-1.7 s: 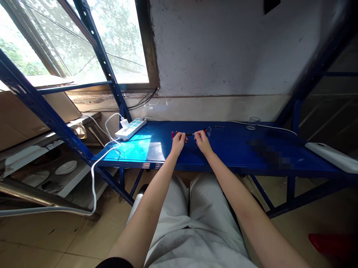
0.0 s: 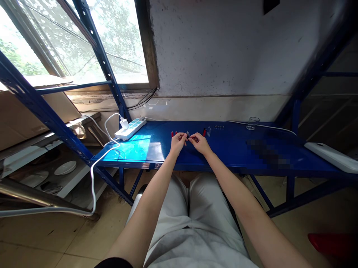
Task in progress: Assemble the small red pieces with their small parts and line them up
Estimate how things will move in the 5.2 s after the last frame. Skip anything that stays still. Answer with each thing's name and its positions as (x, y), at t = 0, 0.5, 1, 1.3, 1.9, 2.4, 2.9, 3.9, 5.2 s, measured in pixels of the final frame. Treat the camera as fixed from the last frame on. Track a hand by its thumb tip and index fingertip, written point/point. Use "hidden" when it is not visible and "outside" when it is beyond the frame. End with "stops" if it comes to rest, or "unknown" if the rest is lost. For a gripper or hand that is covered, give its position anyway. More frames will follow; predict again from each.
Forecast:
small black piece: (189, 137) (189, 138) (193, 133) (202, 133) stops
small clear cap: (188, 134) (191, 136) (196, 132) (204, 131) (206, 132) (208, 133) stops
left hand: (187, 134)/(187, 136) (189, 136)/(189, 138) (188, 135)/(187, 138) (188, 136)/(188, 138) (189, 137)/(188, 140) (189, 137)/(188, 140) (189, 137)/(189, 141) (169, 134)/(170, 134) (180, 136)/(177, 129)
right hand: (189, 138)/(190, 140) (188, 140)/(188, 141) (191, 136)/(193, 138) (199, 137)/(201, 139) (205, 135)/(206, 137) (204, 136)/(205, 137) (210, 138)/(209, 138) (209, 134)/(210, 138) (191, 138)/(190, 141)

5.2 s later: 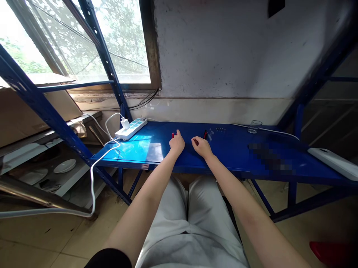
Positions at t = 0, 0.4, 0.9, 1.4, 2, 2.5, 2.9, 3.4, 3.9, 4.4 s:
small red piece: (177, 135) (188, 138) (191, 138) (191, 136) (188, 135) (191, 139) (191, 140) (192, 140) (208, 139) (208, 139)
small clear cap: hidden (191, 140) (193, 138) (195, 137) (193, 136) (189, 135) (190, 135) (194, 138) (203, 138) (211, 138)
left hand: (181, 137)/(178, 130) (187, 136)/(189, 136) (190, 136)/(191, 136) (188, 135)/(189, 135) (185, 133)/(186, 135) (190, 136)/(189, 138) (191, 137)/(191, 139) (189, 138)/(191, 140) (190, 139)/(192, 142) (191, 140)/(192, 143)
right hand: (192, 140)/(191, 142) (193, 139)/(192, 142) (196, 136)/(195, 141) (197, 136)/(196, 138) (196, 137)/(195, 141) (194, 138)/(193, 139) (191, 141)/(191, 141) (192, 142)/(194, 144) (206, 142)/(208, 143) (206, 141)/(207, 142)

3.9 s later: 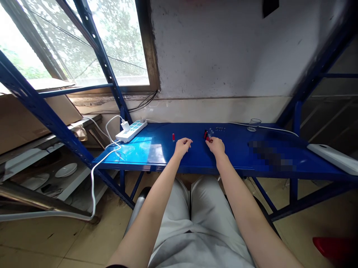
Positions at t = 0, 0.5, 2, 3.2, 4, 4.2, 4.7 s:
small red piece: (173, 137) (173, 137) (173, 137) hidden (179, 133) (185, 139) (189, 141)
small clear cap: (203, 138) (211, 137) (211, 140) hidden hidden hidden hidden
small clear cap: hidden hidden hidden hidden (182, 136) (189, 139) (193, 141)
left hand: (191, 140)/(193, 143) (191, 140)/(193, 143) (190, 139)/(192, 142) (180, 128)/(180, 128) (177, 129)/(179, 134) (182, 133)/(185, 137) (187, 135)/(190, 141)
right hand: (207, 141)/(208, 143) (206, 140)/(207, 142) (210, 140)/(211, 143) (206, 136)/(206, 135) (204, 137)/(204, 136) (202, 137)/(201, 137) (194, 141)/(195, 146)

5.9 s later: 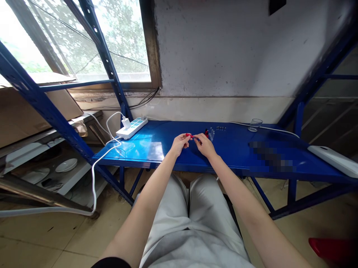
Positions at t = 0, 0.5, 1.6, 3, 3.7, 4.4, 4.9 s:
small red piece: (189, 136) (185, 133) (208, 139) (195, 136) (182, 132) (184, 135) (185, 135)
small clear cap: (193, 136) (196, 133) (213, 141) (213, 142) (194, 127) (190, 137) (191, 137)
left hand: (191, 136)/(191, 135) (187, 133)/(187, 133) (210, 141)/(207, 142) (193, 137)/(194, 136) (179, 133)/(179, 133) (180, 134)/(181, 134) (181, 135)/(182, 134)
right hand: (195, 139)/(192, 137) (197, 138)/(196, 137) (213, 143)/(213, 143) (212, 143)/(214, 144) (194, 132)/(194, 132) (192, 140)/(192, 141) (193, 140)/(193, 141)

